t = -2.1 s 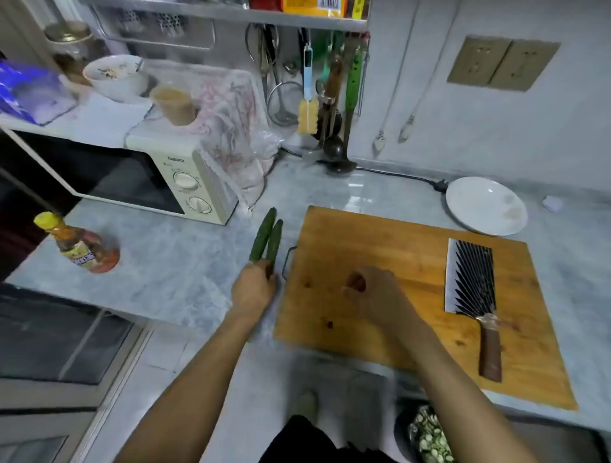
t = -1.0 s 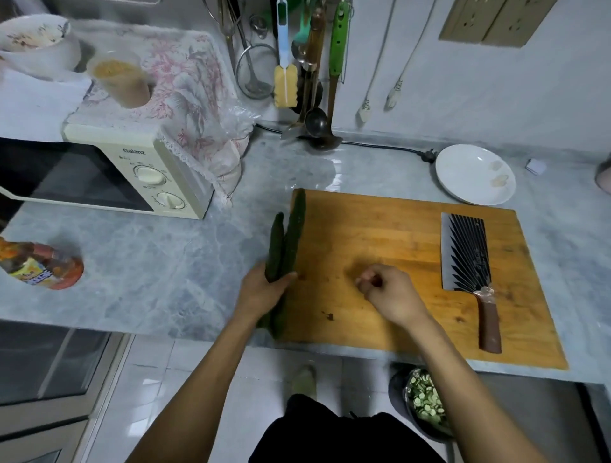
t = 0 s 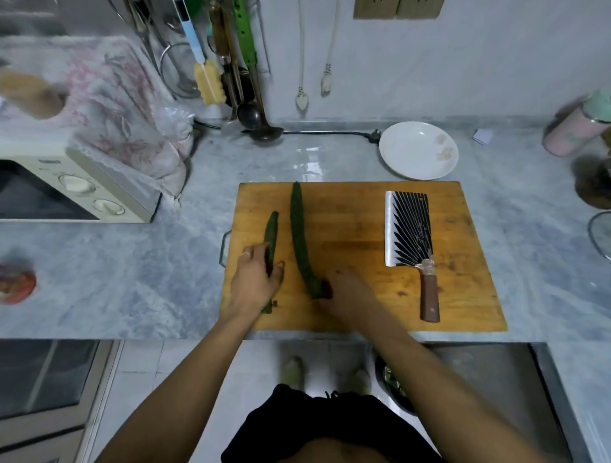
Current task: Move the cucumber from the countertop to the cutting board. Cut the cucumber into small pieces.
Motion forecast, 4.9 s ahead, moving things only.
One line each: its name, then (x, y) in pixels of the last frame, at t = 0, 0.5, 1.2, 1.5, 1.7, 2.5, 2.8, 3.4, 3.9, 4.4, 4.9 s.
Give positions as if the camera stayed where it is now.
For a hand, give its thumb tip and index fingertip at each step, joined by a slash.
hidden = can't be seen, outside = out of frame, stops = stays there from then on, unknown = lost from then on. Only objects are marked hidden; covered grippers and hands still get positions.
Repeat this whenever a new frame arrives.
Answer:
short straight cucumber: (269, 258) (269, 262) (285, 261) (336, 244) (349, 245) (344, 244) (341, 253) (346, 279) (325, 269) (337, 289) (334, 288)
long curved cucumber: (300, 243) (305, 241) (252, 244) stops
cleaver with wooden handle: (412, 244) (412, 244) (412, 244) (412, 244) (418, 244) (410, 233) (410, 232) (421, 237) (408, 248) (401, 249) (400, 252)
left hand: (281, 264)/(270, 247) (274, 253)/(260, 245) (291, 258)/(282, 260) (349, 244)/(337, 243) (360, 243)/(348, 245) (381, 244)/(383, 232) (380, 245)/(384, 235) (381, 253)/(382, 240) (364, 256)/(365, 246) (378, 267)/(374, 258) (372, 272)/(380, 257)
right hand: (315, 300)/(325, 285) (343, 287)/(337, 271) (374, 274)/(375, 260) (415, 282)/(431, 270) (429, 284)/(438, 281) (436, 273)/(438, 275) (435, 246)/(437, 284) (451, 248)/(445, 281) (440, 261)/(441, 296) (435, 272)/(433, 306) (437, 280)/(436, 311)

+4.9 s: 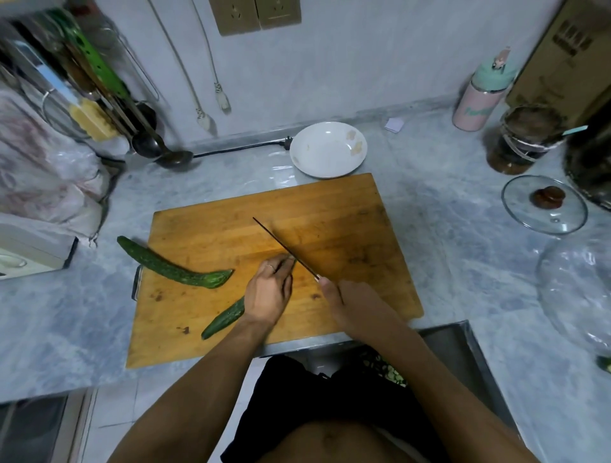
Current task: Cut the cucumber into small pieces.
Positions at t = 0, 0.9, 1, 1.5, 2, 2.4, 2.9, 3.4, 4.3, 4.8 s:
short straight cucumber: (245, 303) (243, 304) (243, 303) (243, 308) (248, 315) (247, 315) stops
left hand: (285, 278)/(291, 262) (283, 280)/(289, 264) (283, 280)/(289, 263) (281, 283)/(286, 264) (284, 291)/(286, 267) (284, 288)/(286, 268) (283, 288)/(285, 268) (283, 290)/(284, 268) stops
right hand: (321, 277)/(330, 309) (308, 270)/(315, 302) (307, 271)/(315, 299) (322, 262)/(337, 300) (328, 277)/(350, 308) (318, 271)/(339, 306) (322, 260)/(340, 298) (323, 271)/(345, 307) (321, 267)/(341, 304) (322, 272)/(340, 309)

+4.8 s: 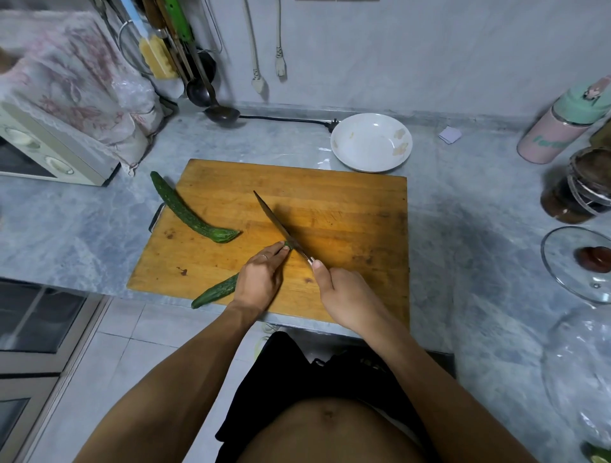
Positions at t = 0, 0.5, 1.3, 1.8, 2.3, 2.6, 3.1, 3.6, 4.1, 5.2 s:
right hand: (316, 258)/(322, 299) (315, 262)/(322, 303) (309, 253)/(308, 288) (312, 257)/(307, 286) (306, 256)/(311, 295) (303, 254)/(312, 295) (326, 248)/(338, 291) (320, 259)/(326, 294) (309, 257)/(309, 287) (326, 266)/(334, 309)

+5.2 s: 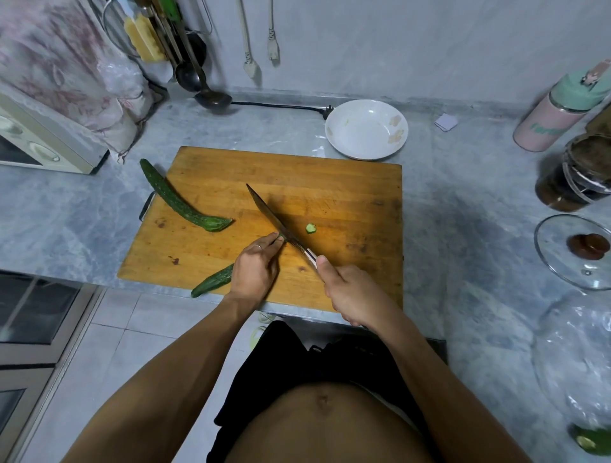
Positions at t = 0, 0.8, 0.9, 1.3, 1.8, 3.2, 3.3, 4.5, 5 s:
cleaver with wooden handle: (283, 228) (278, 223) (280, 222) (279, 226) (274, 224) (277, 228) (276, 229) (274, 224) (269, 228)
right hand: (319, 253)/(327, 297) (308, 246)/(310, 288) (313, 244)/(318, 285) (315, 251)/(325, 293) (308, 247)/(317, 293) (313, 254)/(322, 297) (310, 252)/(319, 297) (311, 250)/(319, 294) (305, 255)/(310, 296)

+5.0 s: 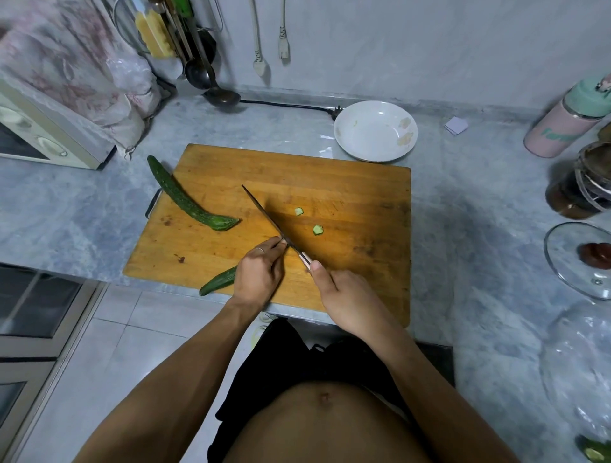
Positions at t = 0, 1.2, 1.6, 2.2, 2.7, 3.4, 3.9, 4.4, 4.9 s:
short straight cucumber: (240, 271) (240, 270) (206, 288) hidden hidden (242, 271) (239, 272) stops
cleaver with wooden handle: (278, 229) (293, 219) (308, 232) (321, 243) (319, 249) (297, 219) (282, 235) (272, 231) (283, 229)
left hand: (279, 256)/(284, 245) (278, 256)/(285, 243) (306, 224)/(295, 205) (305, 212)/(307, 206) (300, 208)/(306, 203) (278, 254)/(279, 245) stops
right hand: (314, 258)/(317, 299) (322, 243)/(328, 286) (330, 262)/(353, 270) (341, 272)/(363, 271) (342, 279)/(365, 281) (330, 250)/(337, 285) (316, 265)/(328, 304) (303, 262)/(318, 296) (316, 259)/(327, 297)

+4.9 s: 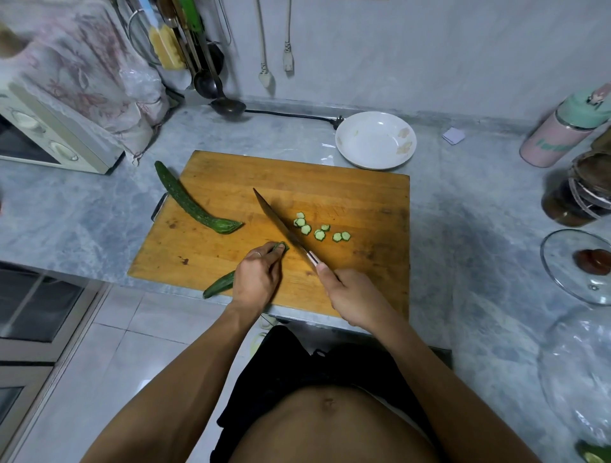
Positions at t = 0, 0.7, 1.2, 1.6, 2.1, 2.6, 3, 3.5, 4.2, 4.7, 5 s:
cleaver with wooden handle: (285, 230) (276, 233) (307, 226) (294, 231) (291, 236) (290, 228) (298, 223) (286, 232) (282, 231) (296, 228) (286, 232)
right hand: (317, 259)/(328, 297) (306, 259)/(317, 298) (331, 248)/(336, 288) (328, 258)/(333, 300) (325, 264)/(333, 307) (319, 252)/(321, 291) (327, 249)/(332, 288) (321, 261)/(325, 302) (311, 257)/(313, 296) (326, 255)/(331, 295) (320, 259)/(326, 300)

